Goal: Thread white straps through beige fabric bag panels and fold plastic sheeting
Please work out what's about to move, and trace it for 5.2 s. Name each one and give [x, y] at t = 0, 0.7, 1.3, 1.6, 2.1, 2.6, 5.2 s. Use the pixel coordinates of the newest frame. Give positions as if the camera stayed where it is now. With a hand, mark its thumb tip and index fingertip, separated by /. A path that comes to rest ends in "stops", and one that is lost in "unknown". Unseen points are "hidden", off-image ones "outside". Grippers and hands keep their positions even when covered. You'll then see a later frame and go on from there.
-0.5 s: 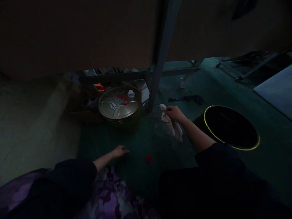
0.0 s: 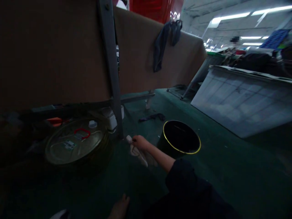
beige cloth rag: [139, 152] [136, 154] [138, 155] [164, 167] [176, 160] [137, 140] hidden
small red cap: [103, 172] [78, 122] [86, 121] [89, 120] [95, 120] [87, 122] hidden
left hand: [125, 211]/[131, 199] [83, 124]/[84, 122] [85, 124]/[90, 123] [89, 124]/[94, 123] [88, 125]/[94, 121] [83, 128]/[89, 122] unknown
right hand: [134, 144]/[132, 143] [132, 141]/[131, 142] [133, 144]/[131, 144] [160, 153]/[157, 149] [176, 148]/[171, 143] [137, 129]/[136, 131] unknown

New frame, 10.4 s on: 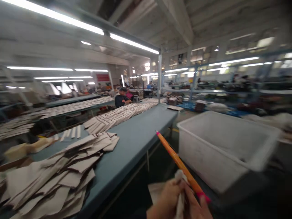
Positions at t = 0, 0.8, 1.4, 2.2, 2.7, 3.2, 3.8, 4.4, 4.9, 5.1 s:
beige cloth rag: [179, 193] [260, 217] outside hidden hidden hidden hidden hidden hidden hidden
left hand: [182, 180]/[186, 182] [279, 203]/[281, 204] outside unknown

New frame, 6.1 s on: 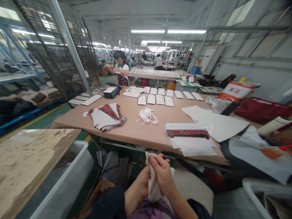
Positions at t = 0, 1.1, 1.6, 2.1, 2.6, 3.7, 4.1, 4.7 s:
beige cloth rag: [154, 181] [150, 178] [135, 166] [142, 177] [143, 181] [145, 180] [147, 181] [147, 178]
left hand: [157, 159]/[165, 159] [149, 162]/[145, 148] [146, 162]/[150, 151] [143, 160]/[142, 148] [148, 157]/[141, 146] [151, 158]/[145, 147] [153, 162]/[149, 153] [151, 157]/[149, 153]
right hand: [150, 158]/[147, 155] [155, 151]/[153, 153] [149, 157]/[148, 159] [148, 159]/[146, 158] [148, 158]/[146, 156] [150, 157]/[149, 158] [151, 160]/[148, 159] [152, 159]/[151, 157]

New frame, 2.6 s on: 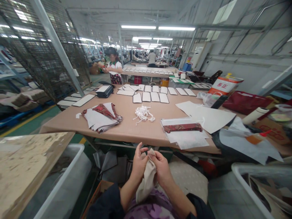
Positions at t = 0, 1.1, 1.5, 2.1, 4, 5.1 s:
beige cloth rag: [147, 177] [149, 176] [151, 177] [151, 174] [155, 178] [156, 183]
left hand: [150, 154]/[142, 144] [153, 154]/[145, 144] [155, 158]/[150, 149] [153, 153]/[150, 150] [156, 156]/[157, 153] [158, 163]/[156, 155]
right hand: [151, 154]/[148, 152] [152, 154]/[151, 155] [153, 156]/[150, 156] [155, 155]/[153, 154] [153, 150]/[152, 154] [151, 158]/[153, 164]

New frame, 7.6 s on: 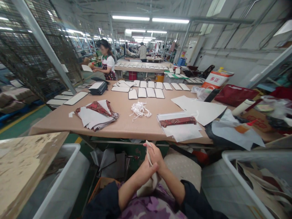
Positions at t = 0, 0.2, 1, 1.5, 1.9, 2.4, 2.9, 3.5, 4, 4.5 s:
beige cloth rag: [152, 173] [154, 171] [153, 168] [154, 162] [143, 164] [141, 159] [141, 163] [148, 147] [154, 118] [143, 110]
left hand: [156, 164]/[155, 147] [155, 162]/[157, 148] [148, 154]/[156, 145] [128, 142]/[144, 140] [128, 140]/[143, 138] [126, 141]/[141, 139] [125, 142]/[138, 140] [139, 129]/[147, 127] [154, 112]/[154, 109] [141, 103]/[141, 106]
right hand: [147, 146]/[144, 146] [150, 141]/[147, 146] [150, 142]/[149, 144] [160, 140]/[160, 136] [146, 145]/[147, 139] [144, 141]/[143, 135] [143, 135]/[141, 139] [150, 128]/[149, 131] [158, 109]/[152, 110] [154, 101]/[146, 103]

